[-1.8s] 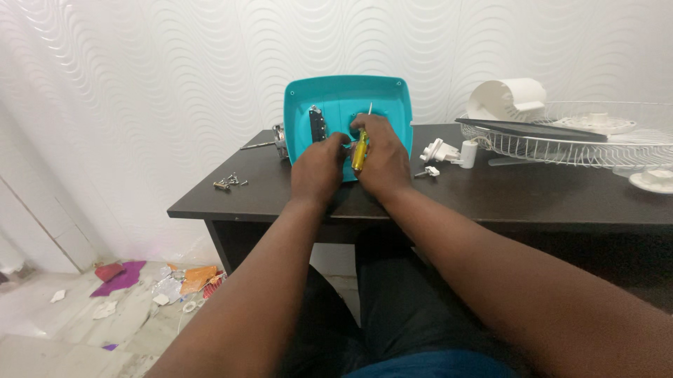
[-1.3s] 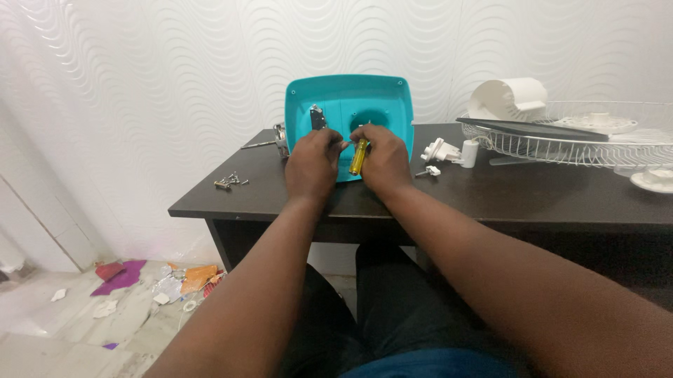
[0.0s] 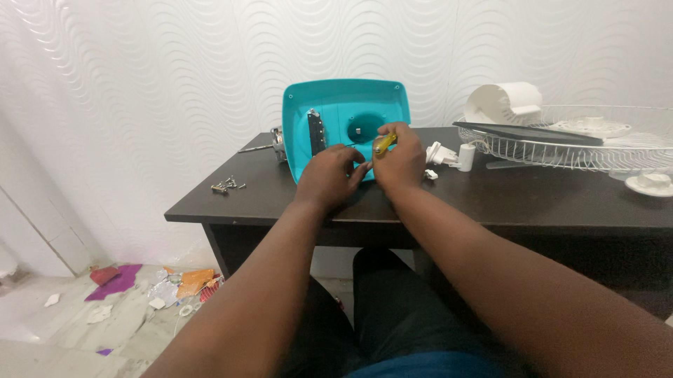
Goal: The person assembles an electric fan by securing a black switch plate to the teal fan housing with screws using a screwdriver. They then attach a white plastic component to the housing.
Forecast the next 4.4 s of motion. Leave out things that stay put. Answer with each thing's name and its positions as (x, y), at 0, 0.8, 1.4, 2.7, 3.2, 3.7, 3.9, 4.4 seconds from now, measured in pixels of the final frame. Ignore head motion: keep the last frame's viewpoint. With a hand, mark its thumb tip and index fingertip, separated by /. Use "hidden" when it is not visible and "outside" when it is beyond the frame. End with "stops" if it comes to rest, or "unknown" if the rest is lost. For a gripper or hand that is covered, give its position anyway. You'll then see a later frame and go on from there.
yellow-handled screwdriver: (387, 141) (487, 145) (489, 156) (484, 163) (480, 157) (403, 142) (397, 142) (391, 146)
white cylindrical capacitor: (466, 158) (471, 153) (475, 151) (464, 149) (417, 139) (369, 144) (368, 142) (361, 143)
left hand: (368, 169)/(360, 167) (443, 160)/(436, 153) (474, 154)/(473, 137) (469, 158)/(462, 145) (426, 137)/(408, 138) (353, 130)/(350, 144) (352, 134)/(348, 147) (342, 131)/(341, 136)
right hand: (378, 139)/(383, 132) (471, 123)/(463, 148) (480, 155)/(485, 161) (475, 161)/(478, 157) (452, 156)/(456, 154) (377, 149)/(383, 134) (375, 144)/(381, 130) (367, 148)/(377, 134)

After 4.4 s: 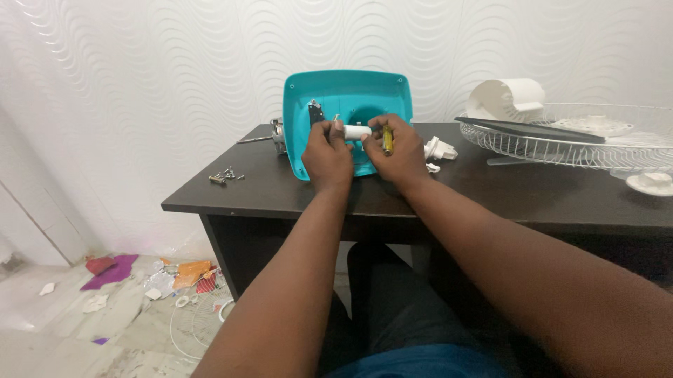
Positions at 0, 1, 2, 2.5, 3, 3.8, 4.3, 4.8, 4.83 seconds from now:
yellow-handled screwdriver: (387, 136) (388, 135) (381, 137) (376, 141) stops
left hand: (338, 120)/(336, 126) (351, 142)/(347, 139) (352, 144)/(351, 136) (351, 145)/(351, 137) (350, 146)/(349, 138) (321, 135)/(314, 140) (201, 155)/(202, 156) (210, 178)/(215, 171) (209, 179)/(215, 171)

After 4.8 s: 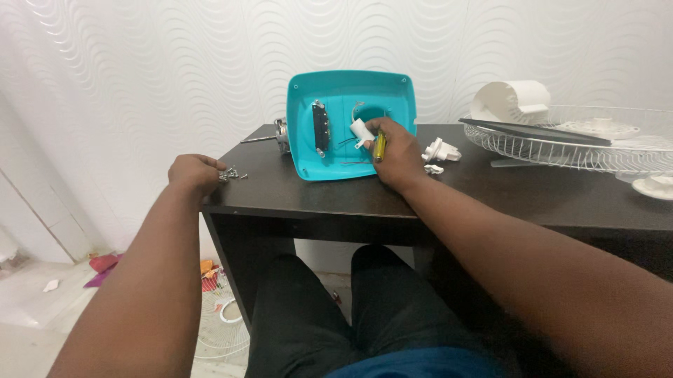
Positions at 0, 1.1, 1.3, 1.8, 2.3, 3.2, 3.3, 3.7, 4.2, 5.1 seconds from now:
left hand: (217, 178)/(223, 171) (209, 160)/(208, 164) (210, 147)/(211, 150) (357, 147)/(348, 139) (362, 145)/(350, 137) (359, 140)/(351, 144) (361, 140)/(352, 144) (366, 140)/(354, 142) stops

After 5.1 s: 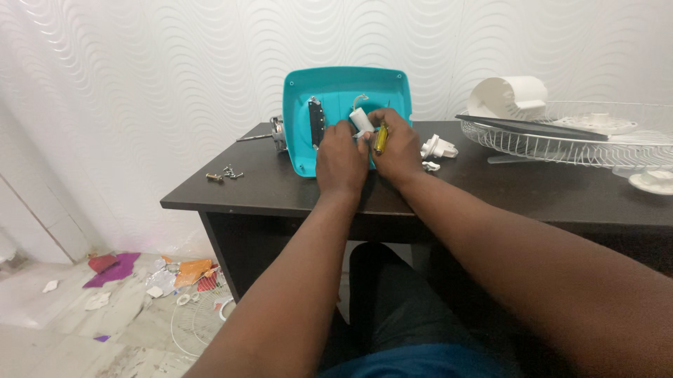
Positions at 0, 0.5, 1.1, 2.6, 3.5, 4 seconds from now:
white cylindrical capacitor: (361, 121) (362, 122) (363, 125) (365, 152) (359, 147) (356, 143)
right hand: (366, 132)/(374, 117) (367, 132)/(374, 118) (368, 134)/(376, 119) (379, 128)/(389, 124) (369, 135)/(381, 133) (361, 138)/(369, 134)

